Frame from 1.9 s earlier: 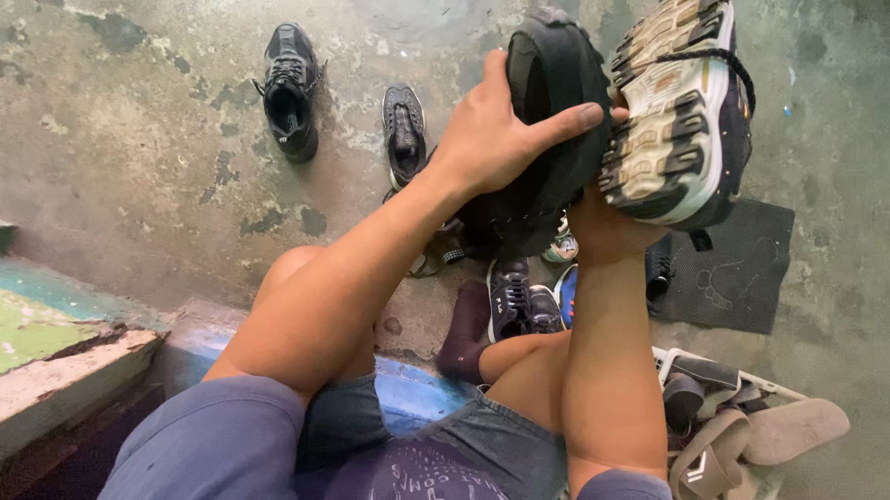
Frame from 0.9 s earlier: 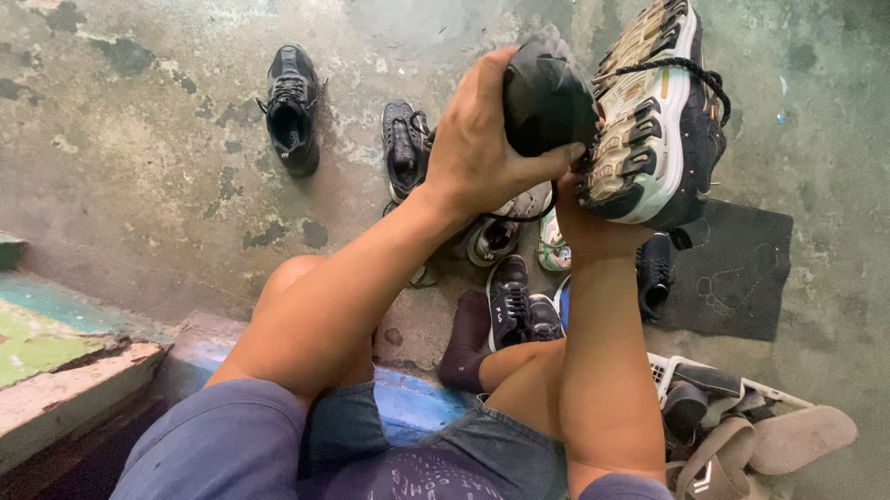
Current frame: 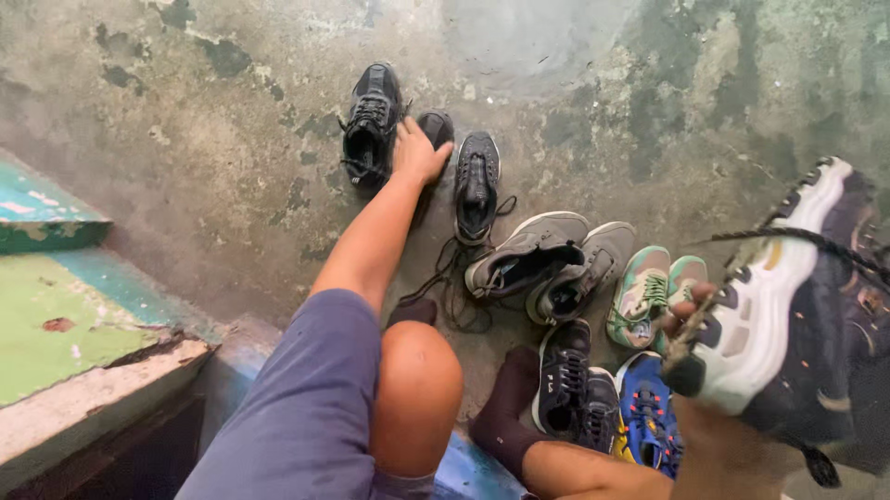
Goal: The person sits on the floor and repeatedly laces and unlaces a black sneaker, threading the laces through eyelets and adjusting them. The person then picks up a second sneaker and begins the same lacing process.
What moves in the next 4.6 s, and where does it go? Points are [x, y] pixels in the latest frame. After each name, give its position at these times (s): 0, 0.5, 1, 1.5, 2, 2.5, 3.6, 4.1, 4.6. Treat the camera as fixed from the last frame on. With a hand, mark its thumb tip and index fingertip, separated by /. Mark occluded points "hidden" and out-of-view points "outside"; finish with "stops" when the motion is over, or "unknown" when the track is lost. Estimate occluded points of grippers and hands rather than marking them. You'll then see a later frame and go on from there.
black sneaker with white sole: [786, 306] [741, 267] [724, 257] [671, 232] [720, 250] [783, 277] [783, 281] [787, 263] [811, 286]
all-black sneaker: [371, 125] [353, 93] [575, 256] [366, 115] [368, 160] [418, 254] stops
left hand: [454, 137]/[410, 107] [356, 106]/[323, 88] [485, 210]/[493, 190] [365, 116]/[320, 92] [373, 131]/[319, 96] [753, 329]/[829, 324] [762, 364]/[781, 357] [716, 296]/[756, 274] [697, 303]/[731, 278]
right hand: [775, 338]/[706, 272] [747, 315]/[685, 260] [747, 309]/[687, 240] [673, 281]/[668, 260] [701, 316]/[705, 279] [709, 316]/[771, 267] [830, 383]/[830, 347] [772, 296]/[815, 297] [762, 304]/[797, 296]

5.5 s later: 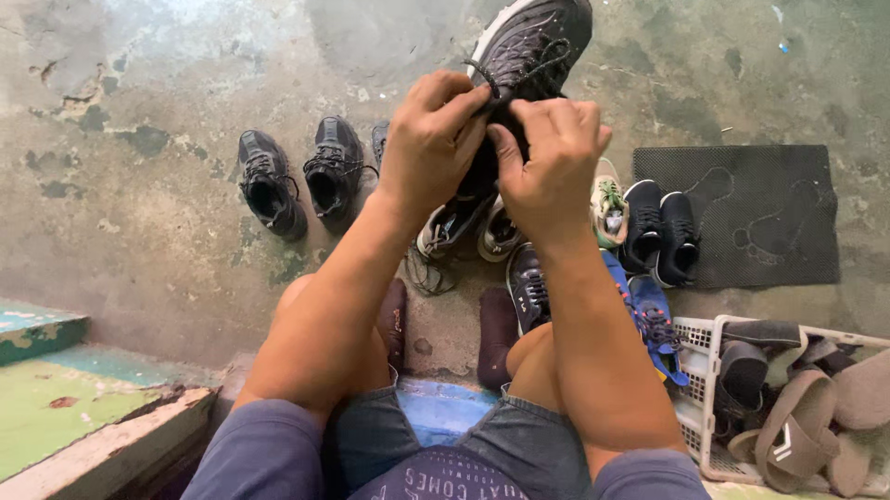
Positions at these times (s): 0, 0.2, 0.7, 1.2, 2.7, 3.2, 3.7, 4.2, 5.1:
black sneaker with white sole: [515, 86] [519, 95] [503, 93] [532, 101] [519, 106] [496, 147] [484, 77] [483, 43] [532, 59]
left hand: [482, 113]/[483, 88] [484, 126]/[493, 100] [465, 106]/[469, 85] [494, 137]/[501, 110] [479, 126]/[502, 103] [476, 147]/[491, 135] [433, 101]/[437, 90] [438, 103]/[432, 64] [490, 122]/[485, 115]
right hand: [490, 131]/[508, 107] [498, 137]/[507, 131] [494, 183]/[508, 180] [510, 136]/[516, 138] [526, 122]/[525, 97] [505, 126]/[505, 118] [579, 133]/[582, 140] [529, 143]/[509, 136] [512, 121]/[532, 99]

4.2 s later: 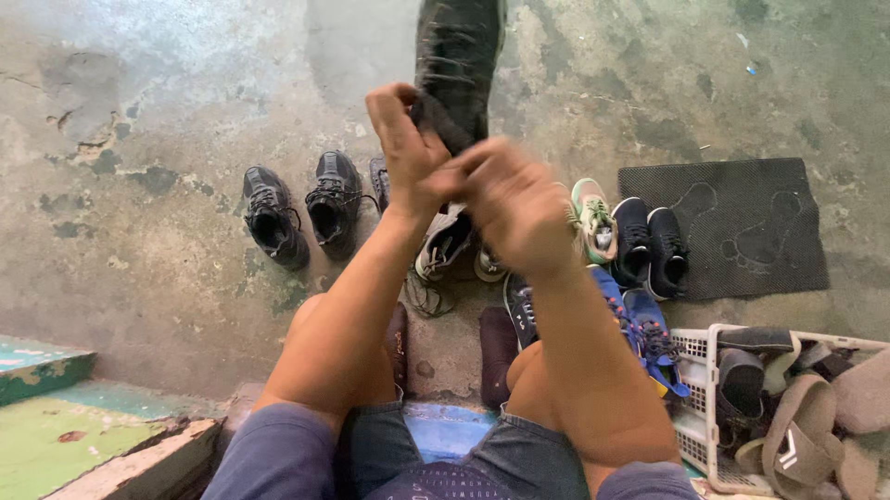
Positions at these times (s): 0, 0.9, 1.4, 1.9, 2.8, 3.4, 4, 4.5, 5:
black sneaker with white sole: [456, 69] [500, 81] [438, 68] [474, 82] [469, 137] [480, 135] [512, 163] stops
left hand: [420, 125]/[413, 90] [468, 139]/[461, 133] [417, 91]/[405, 97] [441, 109]/[422, 101] [487, 145]/[482, 133] [490, 155]/[489, 145] [500, 179]/[508, 161] stops
right hand: [501, 157]/[482, 151] [486, 138]/[503, 117] [462, 245]/[462, 203] [497, 138]/[515, 122] [507, 150]/[511, 146] [504, 151]/[520, 123] [534, 153]/[539, 154] [526, 148]/[534, 154] [517, 153]/[522, 152]

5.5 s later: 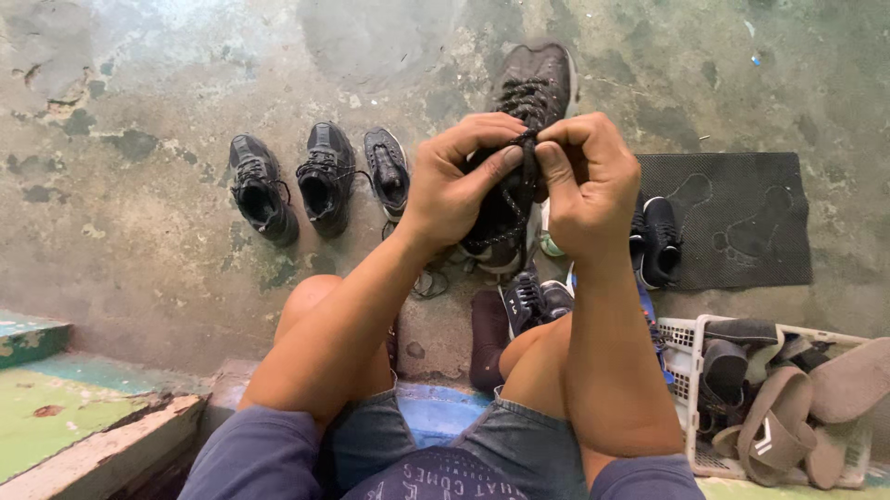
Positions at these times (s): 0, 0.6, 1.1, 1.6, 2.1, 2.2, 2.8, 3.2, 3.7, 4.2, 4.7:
black sneaker with white sole: [517, 153] [529, 167] [535, 164] [534, 162] [536, 164] [536, 164] [535, 175] [493, 123] [490, 149] [483, 116] [476, 76]
left hand: [514, 155]/[517, 141] [515, 165]/[501, 126] [513, 170]/[504, 128] [518, 168]/[503, 131] [519, 173]/[521, 141] [522, 177]/[526, 143] [509, 175]/[494, 151] [515, 148]/[501, 131] [505, 157]/[498, 143] [487, 252]/[531, 224] [467, 129]/[429, 42]
right hand: [542, 142]/[548, 149] [566, 137]/[566, 144] [562, 142]/[565, 149] [546, 153]/[554, 154] [561, 145]/[563, 153] [560, 144]/[565, 150] [530, 164]/[542, 139] [534, 149]/[549, 144] [529, 140]/[536, 135] [539, 126]/[548, 127] [524, 138]/[534, 124]

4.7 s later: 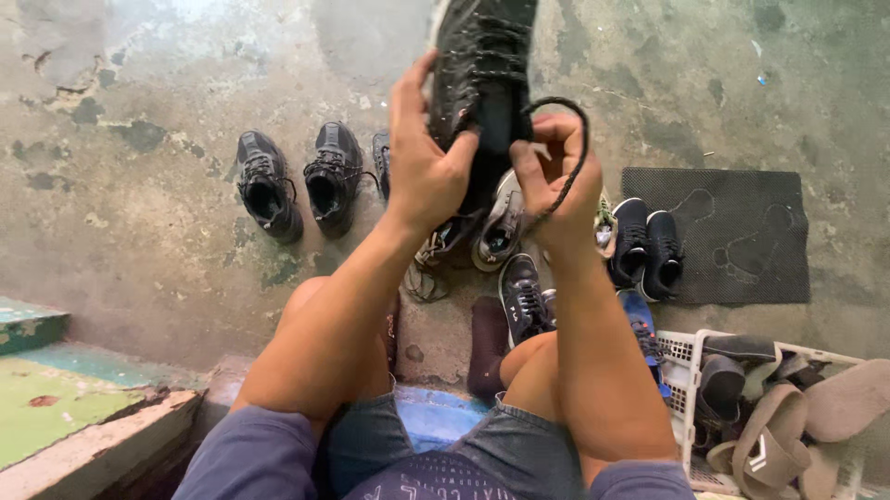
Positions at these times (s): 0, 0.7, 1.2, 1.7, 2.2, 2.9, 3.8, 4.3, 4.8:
black sneaker with white sole: [481, 81] [535, 104] [524, 98] [509, 131] [509, 138] [524, 142] [526, 124] [503, 81] [542, 94]
left hand: [471, 133]/[436, 46] [492, 167]/[483, 143] [487, 161]/[490, 123] [477, 177]/[484, 134] [464, 176]/[490, 124] [467, 175]/[495, 131] [457, 157]/[485, 125] [468, 134]/[469, 78] [479, 142]/[508, 94]
right hand: [527, 143]/[538, 129] [552, 126]/[565, 104] [526, 124]/[533, 110] [554, 119]/[556, 106] [578, 126]/[569, 88] [566, 148]/[550, 114] [667, 90]/[665, 92] [562, 128]/[575, 115] [579, 108]/[582, 124]

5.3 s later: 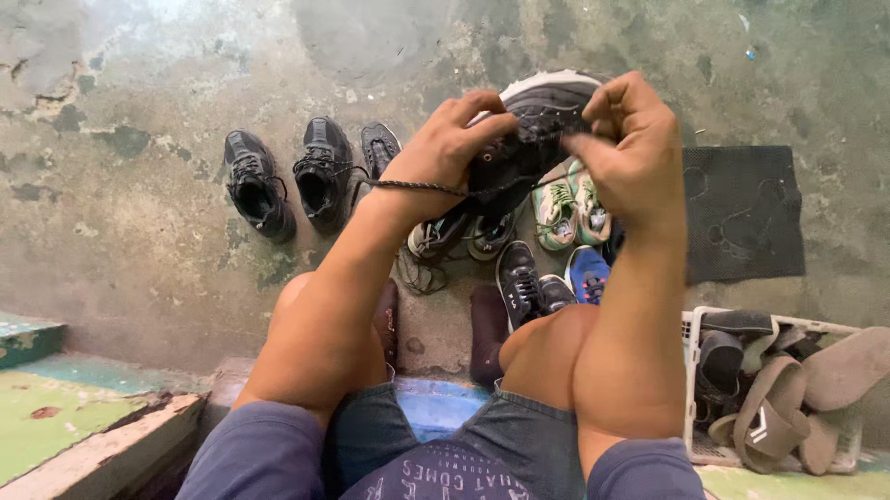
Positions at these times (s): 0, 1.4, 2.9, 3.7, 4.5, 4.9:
black sneaker with white sole: [528, 136] [489, 73] [497, 108] [505, 112] [540, 124] [484, 75]
left hand: [471, 160]/[514, 120] [459, 109]/[449, 78] [452, 144]/[476, 110] [445, 145]/[469, 114] [476, 156]/[504, 128] [426, 130]/[438, 91]
right hand: [554, 127]/[574, 125] [556, 115]/[553, 127] [528, 114]/[528, 100] [621, 67]/[617, 64] [708, 76]/[705, 93] [590, 163]/[582, 164]

